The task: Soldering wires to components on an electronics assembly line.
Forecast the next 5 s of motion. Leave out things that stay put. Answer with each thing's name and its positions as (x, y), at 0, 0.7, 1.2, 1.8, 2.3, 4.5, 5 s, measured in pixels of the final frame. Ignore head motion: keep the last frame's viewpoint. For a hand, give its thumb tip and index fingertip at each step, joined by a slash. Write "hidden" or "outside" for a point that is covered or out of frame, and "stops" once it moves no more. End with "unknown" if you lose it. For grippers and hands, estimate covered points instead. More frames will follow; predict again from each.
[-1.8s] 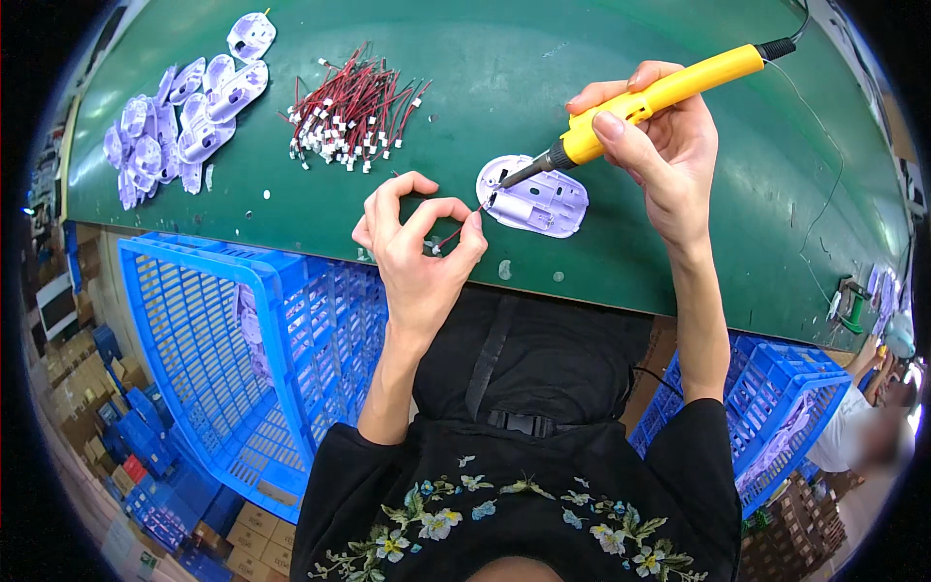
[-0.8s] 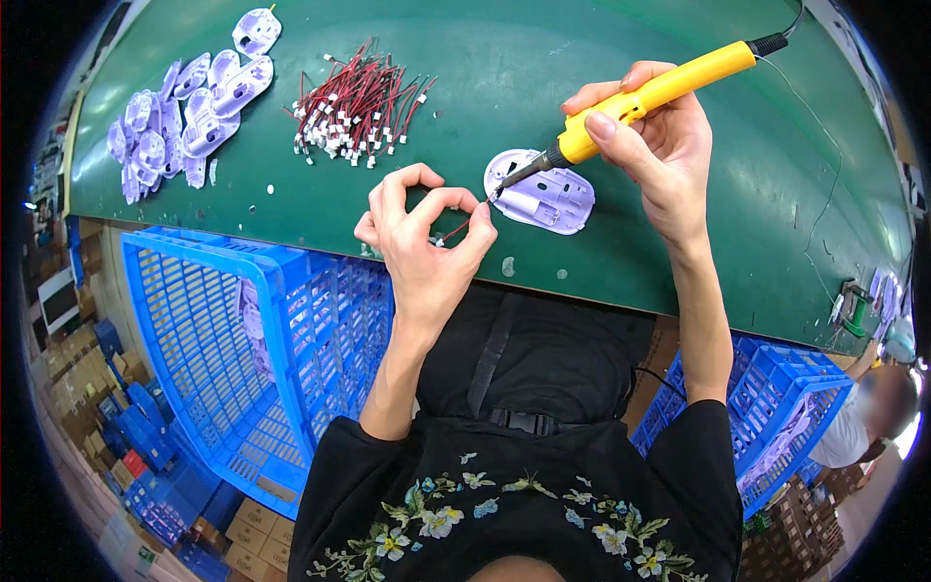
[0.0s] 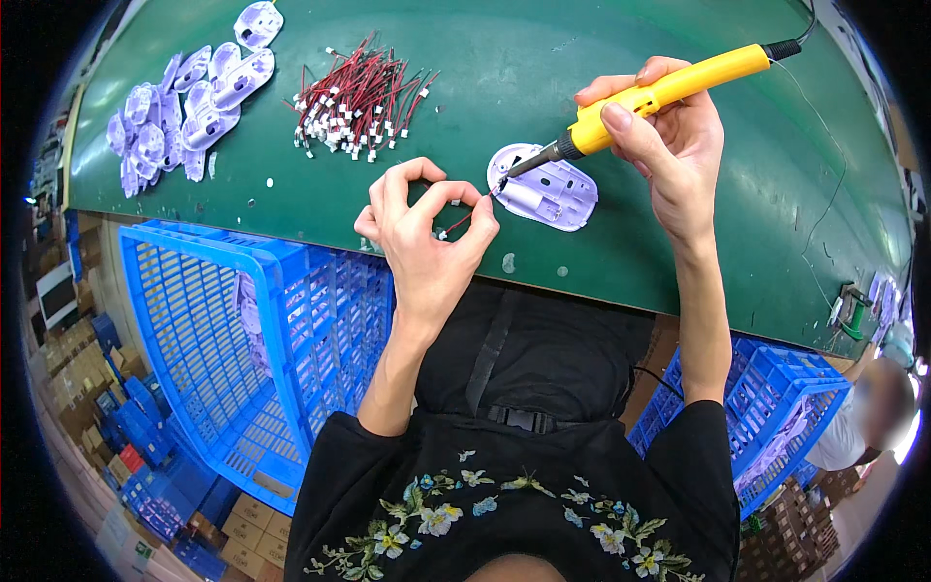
yellow soldering iron: hidden hidden (664, 96) (702, 140) (675, 138) stops
red and black wire with white connector: (465, 220) (471, 214) (474, 197) (514, 231) (514, 237) hidden hidden
left hand: (482, 207)/(466, 203) (482, 214)/(466, 197) (469, 203)/(472, 195) (512, 231)/(515, 223) (523, 238)/(519, 230) unknown

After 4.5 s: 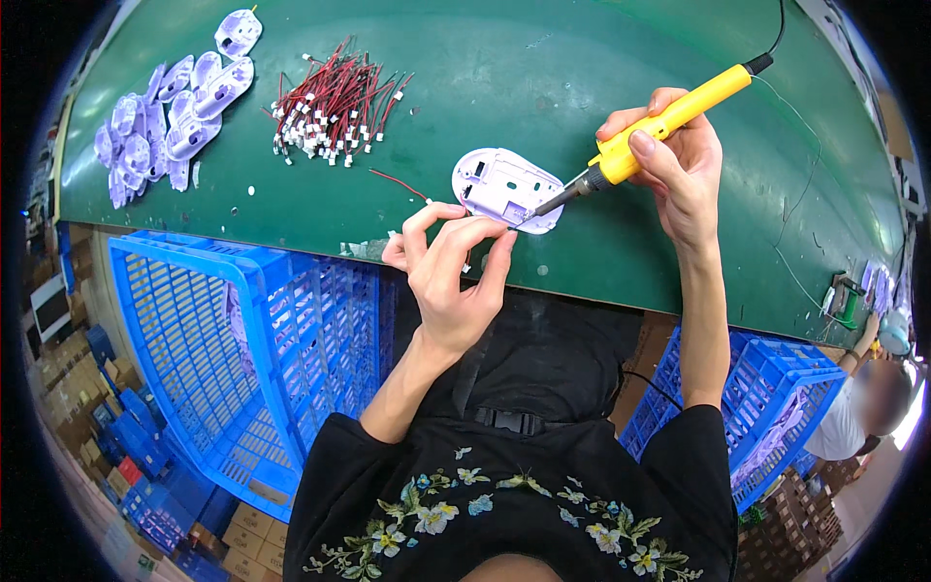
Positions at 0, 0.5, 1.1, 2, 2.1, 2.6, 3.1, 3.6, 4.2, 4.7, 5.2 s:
yellow soldering iron: (652, 135) (656, 135) (661, 134) (653, 135) (651, 134) (654, 135) (660, 133) (665, 128) (668, 141) (666, 140) (681, 131)
lavender plastic mouse shell: (193, 137) (193, 137) (193, 137) (193, 137) (193, 137) (193, 137) (193, 137) (193, 137) (193, 137) (188, 115) (482, 172)
red and black wire with white connector: hidden hidden hidden hidden (494, 238) (493, 238) (481, 242) (468, 247) hidden hidden hidden
right hand: (630, 132)/(649, 102) (632, 136)/(651, 103) (644, 131)/(659, 102) (635, 130)/(648, 103) (638, 129)/(649, 103) (643, 126)/(652, 104) (638, 139)/(655, 102) (649, 132)/(663, 98) (658, 143)/(670, 109) (656, 140)/(669, 109) (682, 126)/(686, 103)

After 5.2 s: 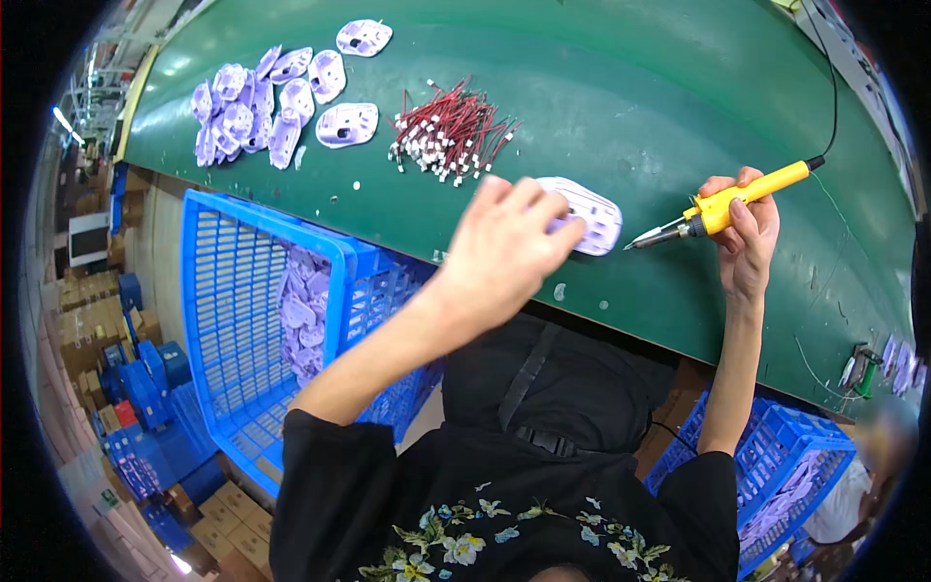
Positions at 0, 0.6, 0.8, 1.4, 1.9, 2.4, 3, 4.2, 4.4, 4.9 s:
yellow soldering iron: (732, 202) (728, 207) (726, 207) (677, 146) (652, 151) (655, 153) (659, 155) (665, 155) stops
red and black wire with white connector: (506, 214) (512, 217) (514, 218) (520, 243) (519, 242) (522, 237) (522, 235) stops
left hand: (545, 241)/(571, 229) (507, 213)/(482, 214) (501, 228)/(494, 227) (510, 247)/(509, 239) (520, 247)/(519, 240) (523, 240)/(521, 232) stops
right hand: (733, 198)/(738, 178) (723, 206)/(732, 181) (720, 203)/(730, 181) (674, 122)/(675, 115) (639, 145)/(653, 126) (629, 153)/(651, 129) (631, 160)/(658, 131) (630, 164)/(660, 134) (634, 163)/(662, 131) (637, 160)/(662, 133)

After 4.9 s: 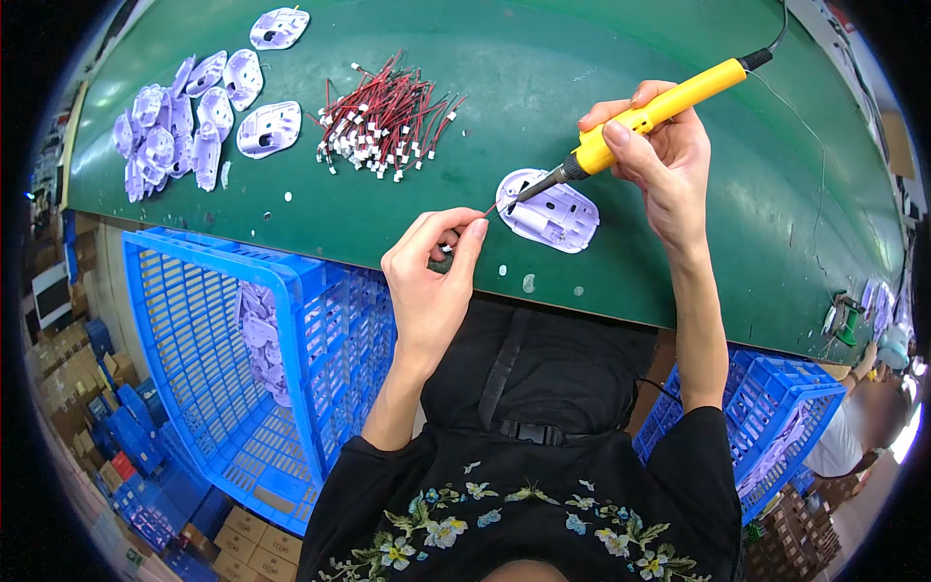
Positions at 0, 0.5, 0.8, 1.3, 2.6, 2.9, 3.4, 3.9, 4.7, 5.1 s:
yellow soldering iron: (640, 124) (638, 125) (638, 126) (656, 119) (677, 161) (676, 167) (681, 167) (674, 168) (685, 166) (687, 165)
red and black wire with white connector: (479, 220) (478, 219) (478, 219) (480, 219) (527, 259) stops
right hand: (606, 131)/(631, 97) (610, 125)/(626, 100) (604, 134)/(629, 98) (628, 123)/(650, 93) (653, 171)/(671, 133) (653, 177)/(671, 139) (658, 175)/(675, 139) (652, 180)/(669, 141) (667, 169)/(681, 137) (670, 167)/(684, 136)

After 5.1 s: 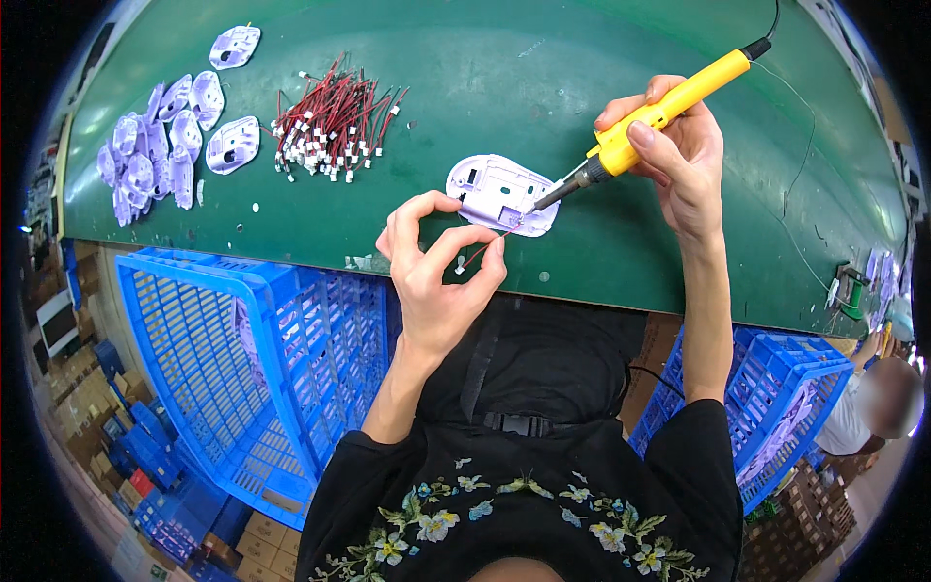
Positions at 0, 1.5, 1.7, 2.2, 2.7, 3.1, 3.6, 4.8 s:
yellow soldering iron: (649, 121) (653, 135) (666, 138) (675, 137) (668, 142) (661, 143) (657, 152) (581, 135)
lavender plastic mouse shell: (233, 145) (224, 150) (310, 124) (509, 217) stops
red and black wire with white connector: hidden hidden hidden hidden hidden (342, 159) (432, 248) (437, 257)
left hand: (493, 251)/(483, 238) (221, 169)/(216, 149) (301, 171)/(296, 146) (426, 146)/(402, 118) (364, 152)/(357, 148) (345, 173)/(338, 166) (421, 254)/(418, 237) (434, 263)/(430, 261)
right hand: (628, 124)/(644, 91) (660, 120)/(655, 102) (676, 107)/(663, 98) (678, 115)/(668, 97) (668, 124)/(662, 104) (662, 126)/(655, 104) (656, 138)/(653, 116) (545, 142)/(574, 99)

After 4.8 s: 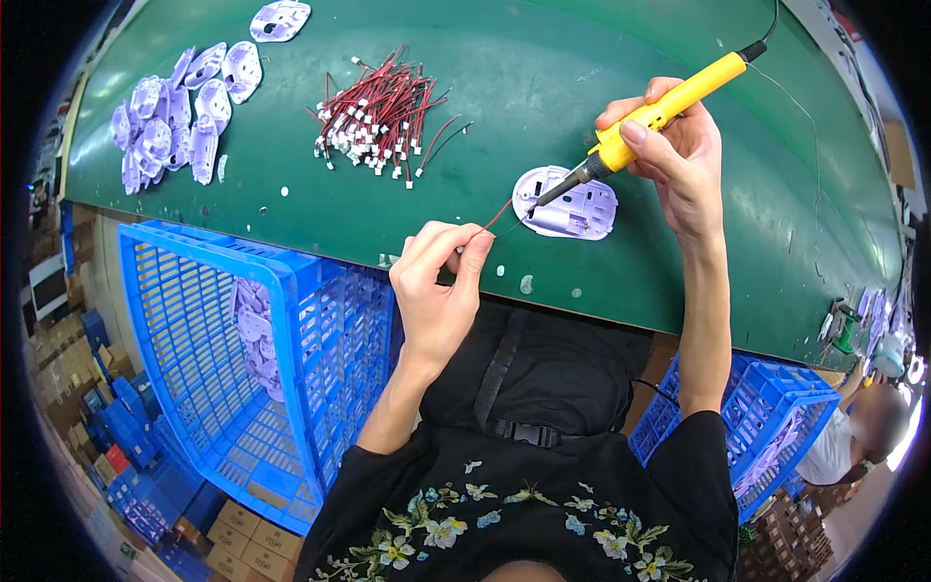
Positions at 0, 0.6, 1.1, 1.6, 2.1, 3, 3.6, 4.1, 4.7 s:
left hand: (482, 234)/(476, 233) (494, 248)/(484, 256) stops

